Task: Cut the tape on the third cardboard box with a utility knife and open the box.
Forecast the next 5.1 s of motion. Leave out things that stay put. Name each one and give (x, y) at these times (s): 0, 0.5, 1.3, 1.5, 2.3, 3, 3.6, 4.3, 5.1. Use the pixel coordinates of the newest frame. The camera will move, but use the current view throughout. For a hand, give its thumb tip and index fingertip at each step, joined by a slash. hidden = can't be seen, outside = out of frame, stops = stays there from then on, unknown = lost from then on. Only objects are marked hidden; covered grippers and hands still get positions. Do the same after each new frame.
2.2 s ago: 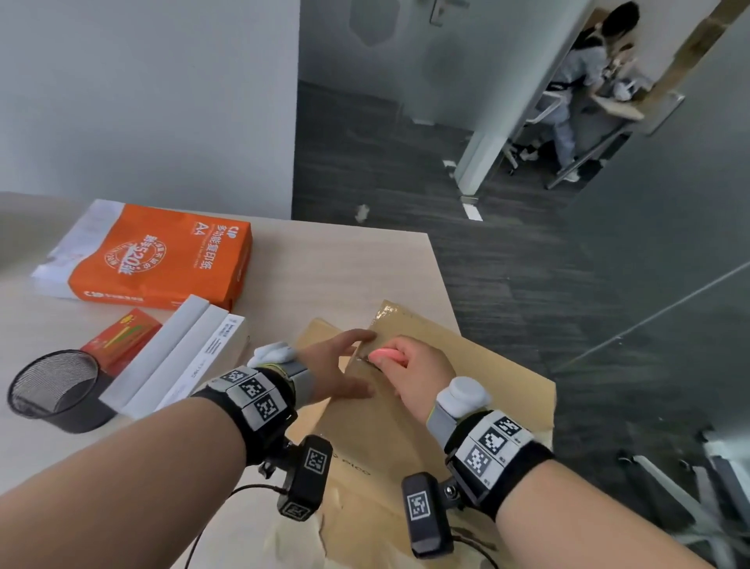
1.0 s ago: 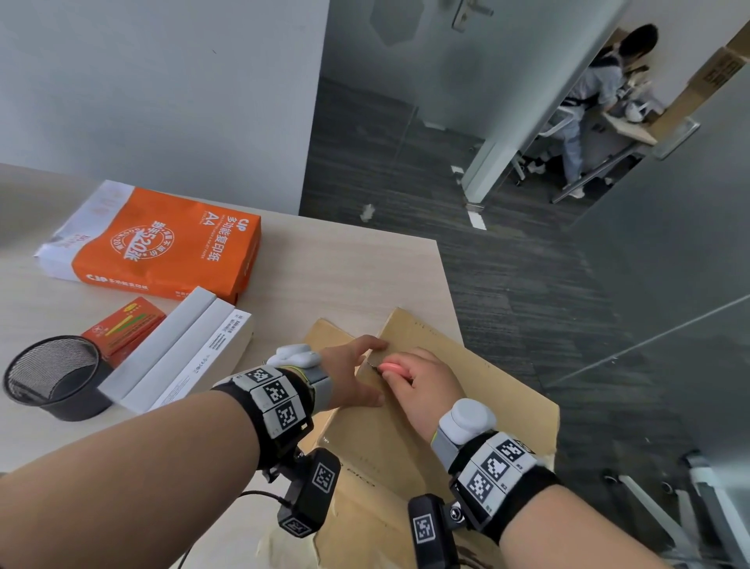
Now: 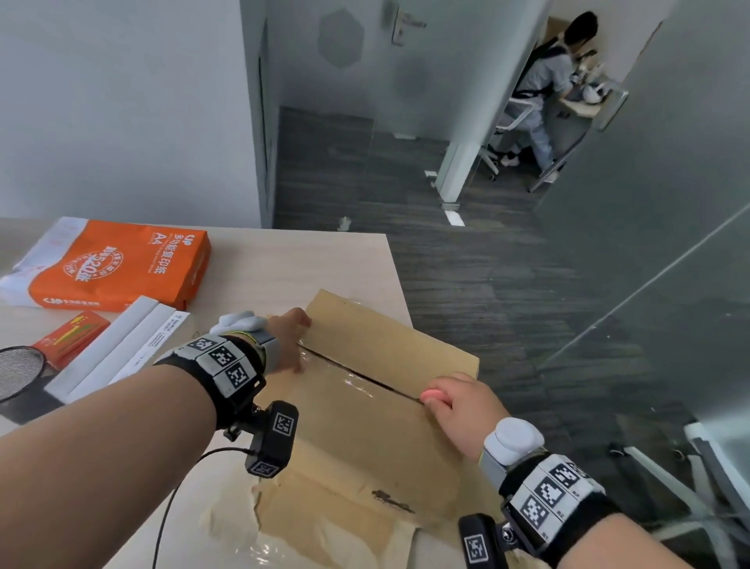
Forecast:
brown cardboard box: (363, 411) (387, 415) (411, 420) (411, 425) (425, 426) (423, 423) (413, 421) (409, 420) (407, 418)
small pink utility knife: (434, 397) (457, 408) (515, 435) (516, 438) (495, 440) (489, 460) (505, 432) (501, 417) (489, 428)
left hand: (301, 373)/(305, 326) (444, 439)/(437, 382) (472, 464)/(467, 414) (473, 483)/(465, 414) (481, 493)/(464, 426) (478, 490)/(462, 424) (457, 426)/(473, 363) (441, 421)/(478, 363) (445, 418)/(482, 376)
right hand: (430, 395)/(420, 399) (451, 406)/(446, 411) (505, 431)/(501, 439) (506, 433)/(503, 434) (487, 432)/(486, 443) (481, 457)/(476, 464) (502, 427)/(500, 433) (498, 412)/(493, 417) (483, 426)/(483, 438)

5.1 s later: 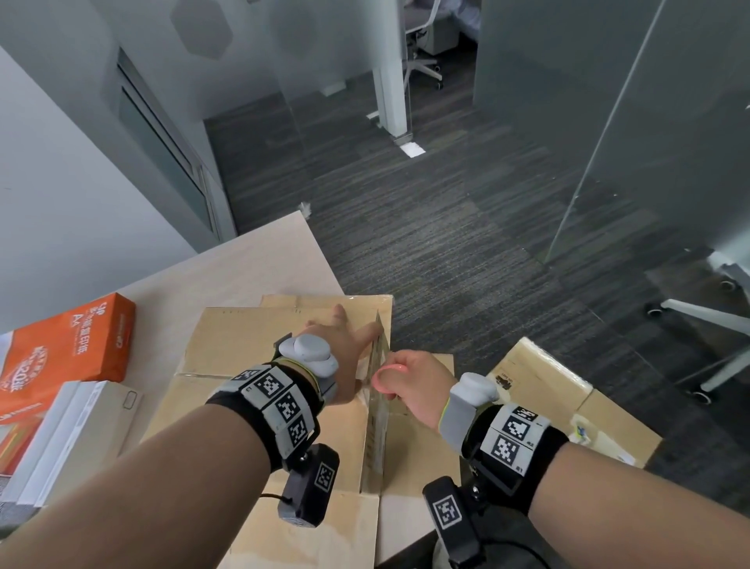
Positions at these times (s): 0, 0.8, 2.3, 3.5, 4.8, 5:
brown cardboard box: (302, 401) (292, 407) (212, 461) (208, 459) (228, 467) (229, 470)
small pink utility knife: (388, 377) (346, 363) (150, 437) (159, 459) (170, 438) (171, 437)
left hand: (347, 383)/(379, 323) (231, 390)/(208, 353) (147, 446)/(156, 438) (159, 466)/(155, 466) (164, 441)/(175, 441) (163, 443)/(177, 442)
right hand: (380, 378)/(385, 389) (336, 358)/(338, 361) (170, 518)/(205, 441) (165, 516)/(211, 457) (186, 463)/(199, 372) (190, 462)/(197, 373)

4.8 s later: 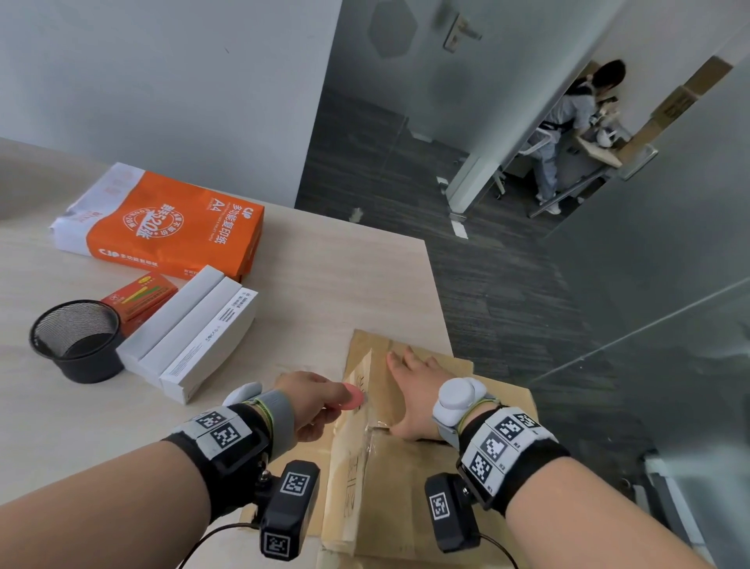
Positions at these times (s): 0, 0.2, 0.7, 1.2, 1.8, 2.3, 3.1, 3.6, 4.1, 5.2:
small pink utility knife: (350, 397) (351, 397) (348, 406) (345, 434) (341, 414) (346, 411) (351, 402) (352, 404) (354, 426) hidden
left hand: (353, 398)/(344, 399) (355, 401)/(345, 401) (354, 409)/(342, 412) (346, 436)/(343, 430) (342, 414)/(337, 415) (345, 412)/(343, 412) (355, 402)/(345, 404) (357, 402)/(348, 404) (355, 423)/(348, 425) (262, 412)/(252, 409)

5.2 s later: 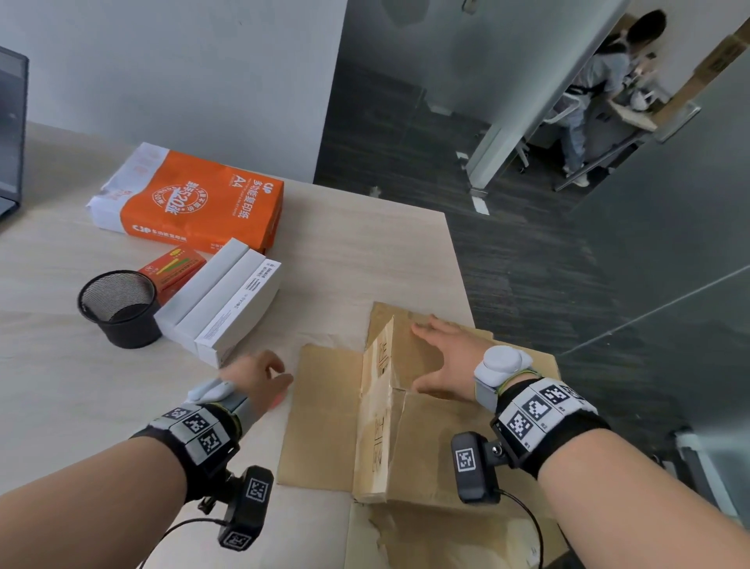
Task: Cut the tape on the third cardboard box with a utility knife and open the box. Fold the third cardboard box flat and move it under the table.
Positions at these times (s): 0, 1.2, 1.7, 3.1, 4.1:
brown cardboard box: (434, 422) (515, 492) (534, 476) (577, 499) outside
left hand: (291, 374)/(282, 372) outside/(504, 503) (507, 539)/(491, 453) (532, 370)/(496, 353) outside
right hand: (410, 384)/(413, 321) (558, 560)/(536, 486) (612, 485)/(606, 471) (697, 532)/(682, 497) outside

